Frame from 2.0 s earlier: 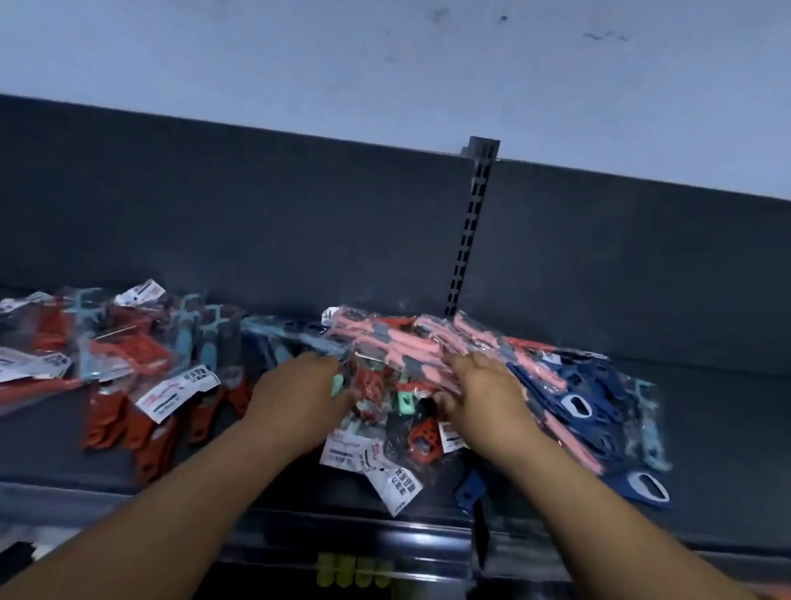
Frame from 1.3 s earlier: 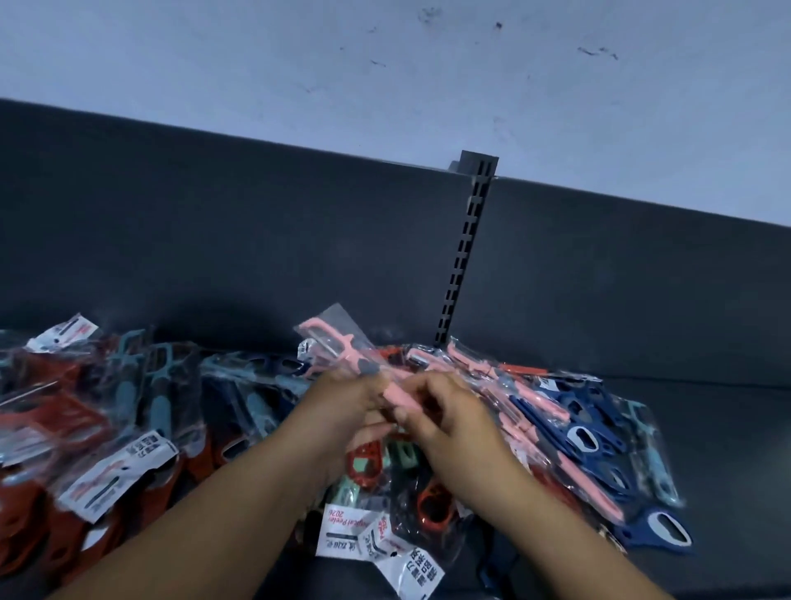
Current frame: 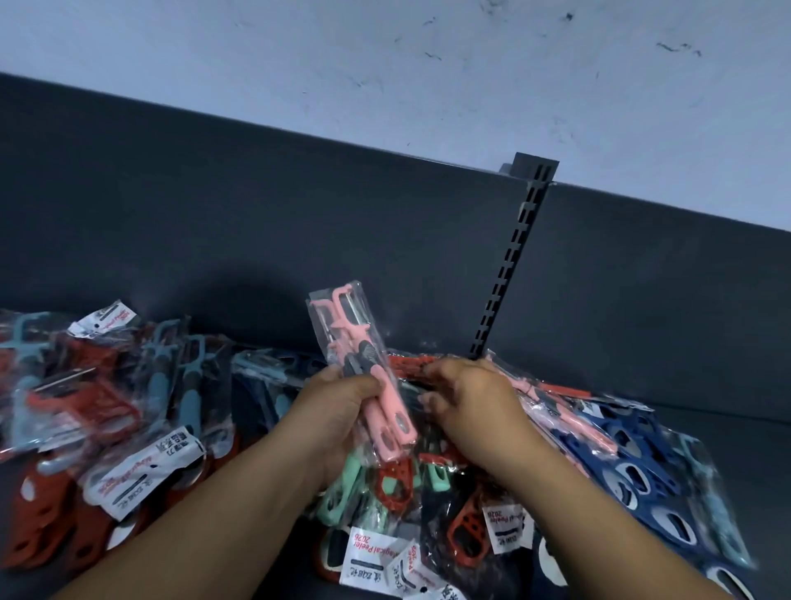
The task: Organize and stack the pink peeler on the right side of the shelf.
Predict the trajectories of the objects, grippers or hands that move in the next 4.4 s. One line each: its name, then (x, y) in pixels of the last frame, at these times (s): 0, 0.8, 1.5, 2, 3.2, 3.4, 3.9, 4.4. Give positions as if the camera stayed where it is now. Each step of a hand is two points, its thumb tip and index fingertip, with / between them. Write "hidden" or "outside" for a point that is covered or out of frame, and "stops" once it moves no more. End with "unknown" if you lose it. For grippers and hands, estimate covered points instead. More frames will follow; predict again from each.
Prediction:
bunch of packaged pink peelers: (363, 371) (363, 359) (436, 387) (450, 404) (499, 410) (480, 414) (498, 448) (638, 456)
left hand: (383, 386)/(387, 369) (384, 378)/(389, 358) (463, 418)/(462, 392) (478, 433)/(473, 407) (539, 447)/(513, 406) (519, 446)/(490, 405) (544, 474)/(524, 440) (692, 499)/(669, 445)
right hand: (427, 391)/(418, 368) (429, 331)/(426, 346) (517, 392)/(502, 392) (547, 461)/(547, 435) (543, 383)/(540, 394) (547, 447)/(547, 447) (592, 449)/(586, 423) (683, 455)/(660, 437)

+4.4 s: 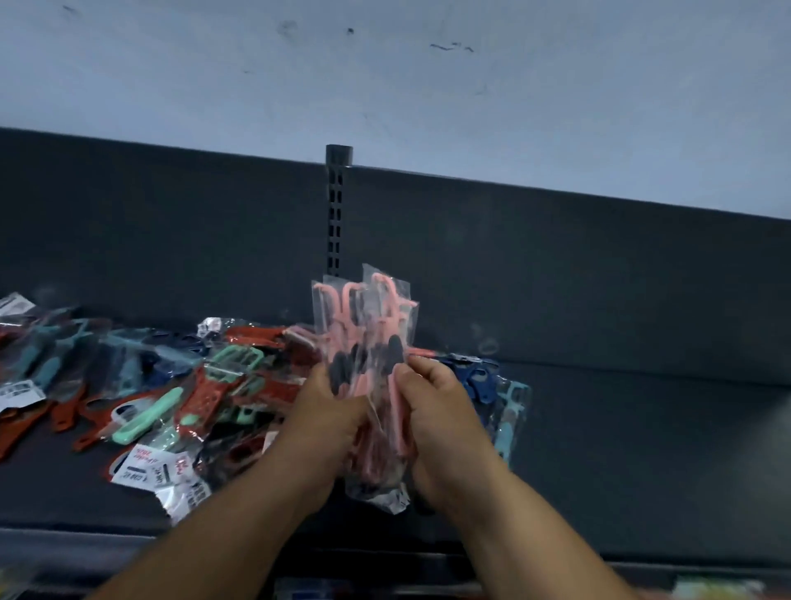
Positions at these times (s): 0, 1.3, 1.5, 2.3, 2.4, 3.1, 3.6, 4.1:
bunch of packaged pink peelers: (368, 375) outside outside stops
left hand: (391, 401)/(384, 362) outside outside outside/(788, 406) outside stops
right hand: (390, 368)/(383, 358) outside outside outside outside outside outside outside

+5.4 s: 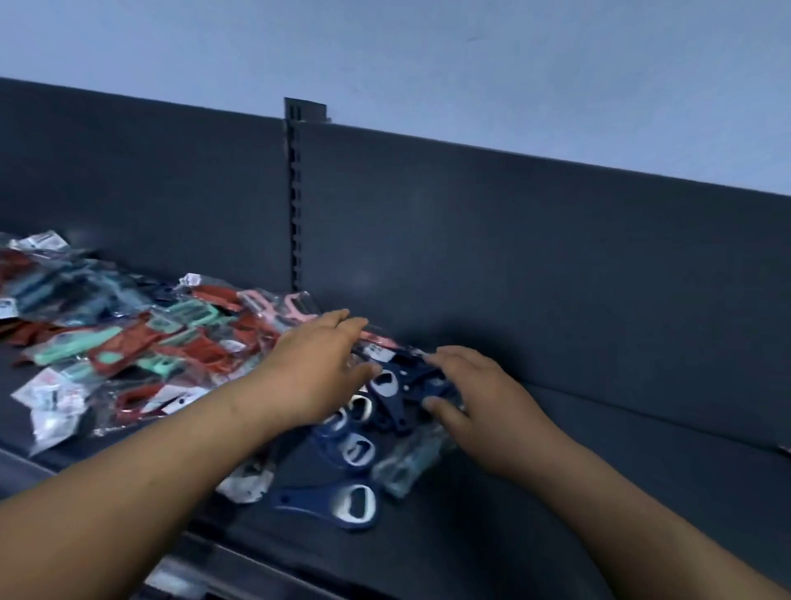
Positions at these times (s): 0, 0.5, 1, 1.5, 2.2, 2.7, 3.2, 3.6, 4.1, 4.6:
packaged pink peeler: (304, 309) (296, 320) (214, 278) (139, 258) (89, 256) (142, 259) (314, 301) (445, 351) (697, 441) outside
packaged pink peeler: (267, 310) (267, 310) (266, 312) (265, 312) (113, 262) (170, 270) (336, 310) (494, 365) outside outside
left hand: (384, 361)/(367, 305) (282, 333)/(283, 303) (262, 310)/(267, 314) (173, 274)/(184, 273) (147, 276)/(148, 277) (194, 279)/(199, 271) (349, 326)/(358, 320) (455, 378)/(466, 376) (689, 466)/(703, 461) outside
right hand: (423, 394)/(421, 346) (318, 365)/(329, 349) (240, 345)/(250, 315) (280, 338)/(287, 319) (111, 301)/(121, 279) (222, 297)/(221, 287) (326, 366)/(337, 342) (482, 409)/(493, 398) (780, 518)/outside outside

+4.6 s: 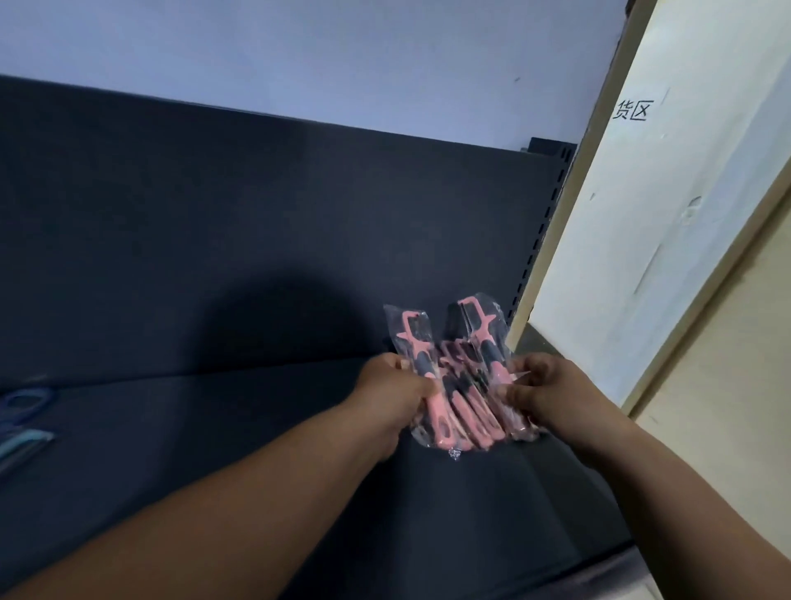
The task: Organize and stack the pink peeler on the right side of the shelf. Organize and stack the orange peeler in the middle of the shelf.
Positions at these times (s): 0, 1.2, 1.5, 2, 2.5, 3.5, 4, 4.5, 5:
packaged pink peeler: (426, 375) (394, 398) (407, 397) (414, 396) (418, 363) hidden hidden hidden hidden
packaged pink peeler: (493, 359) (425, 398) (436, 396) (443, 395) (457, 385) hidden hidden hidden hidden
left hand: (434, 387)/(431, 375) (417, 410)/(396, 370) (432, 406)/(416, 366) (443, 401)/(424, 363) (343, 396)/(327, 348) outside outside outside outside
right hand: (496, 389)/(497, 384) (437, 415)/(424, 379) (448, 413)/(434, 377) (455, 409)/(442, 375) (352, 399)/(338, 366) outside outside outside outside

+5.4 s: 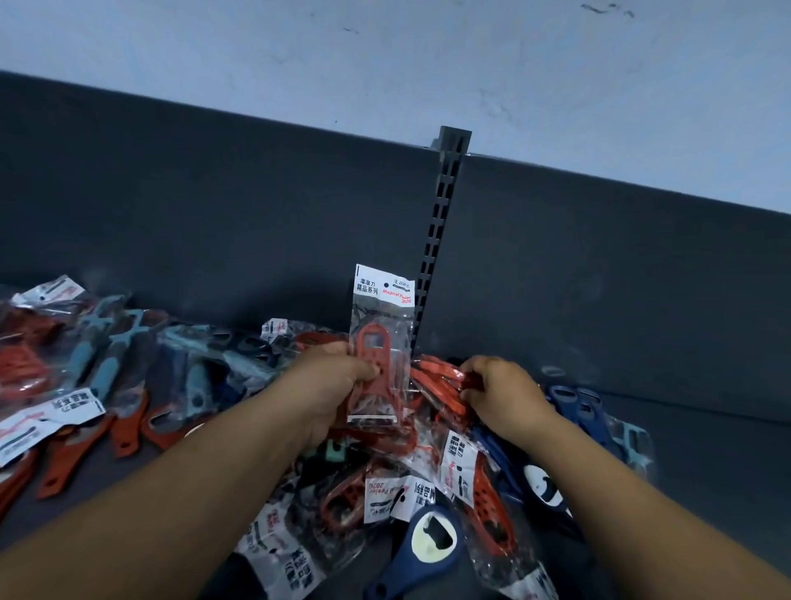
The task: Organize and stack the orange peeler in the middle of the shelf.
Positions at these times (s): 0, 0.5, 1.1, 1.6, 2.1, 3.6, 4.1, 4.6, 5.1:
bunch of packaged orange peelers: (377, 353) (381, 352) (401, 353) (415, 346) (394, 361) (413, 375) (401, 381) (404, 389) (411, 383)
left hand: (373, 376)/(384, 371) (376, 363)/(390, 360) (390, 354)/(397, 358) (409, 340)/(410, 325) (386, 318)/(426, 336) (414, 339)/(433, 346) (409, 357)/(417, 360) (413, 366)/(422, 365) (431, 358)/(431, 350)
right hand: (465, 390)/(457, 373) (469, 355)/(485, 359) (419, 359)/(417, 326) (415, 331)/(414, 334) (374, 351)/(396, 337) (418, 358)/(436, 345) (498, 354)/(491, 349) (474, 399)/(468, 365) (473, 306)/(493, 288)

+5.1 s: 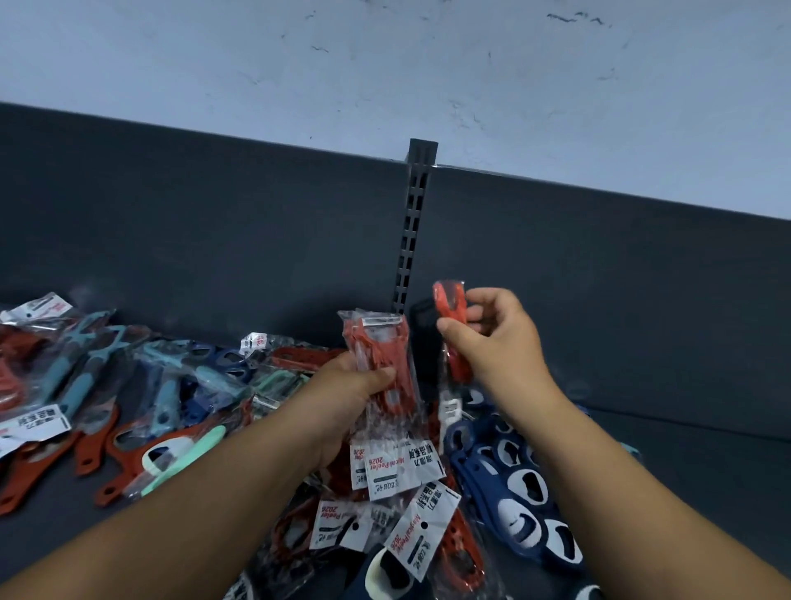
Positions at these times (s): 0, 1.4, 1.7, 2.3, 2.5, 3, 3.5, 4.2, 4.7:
bunch of packaged orange peelers: (386, 398) (371, 417) (369, 419) (364, 421) (365, 423) (443, 412) (630, 435) outside outside
left hand: (397, 373)/(400, 365) (380, 394)/(380, 383) (375, 401)/(376, 382) (373, 400)/(375, 380) (376, 400)/(376, 384) (450, 399)/(451, 385) (631, 378)/(637, 386) outside outside/(774, 418)
right hand: (440, 320)/(459, 301) (453, 411)/(437, 379) (445, 436)/(404, 419) (457, 393)/(439, 403) (475, 367)/(463, 372) (485, 369)/(503, 342) (652, 409)/(680, 332) outside outside/(788, 422)

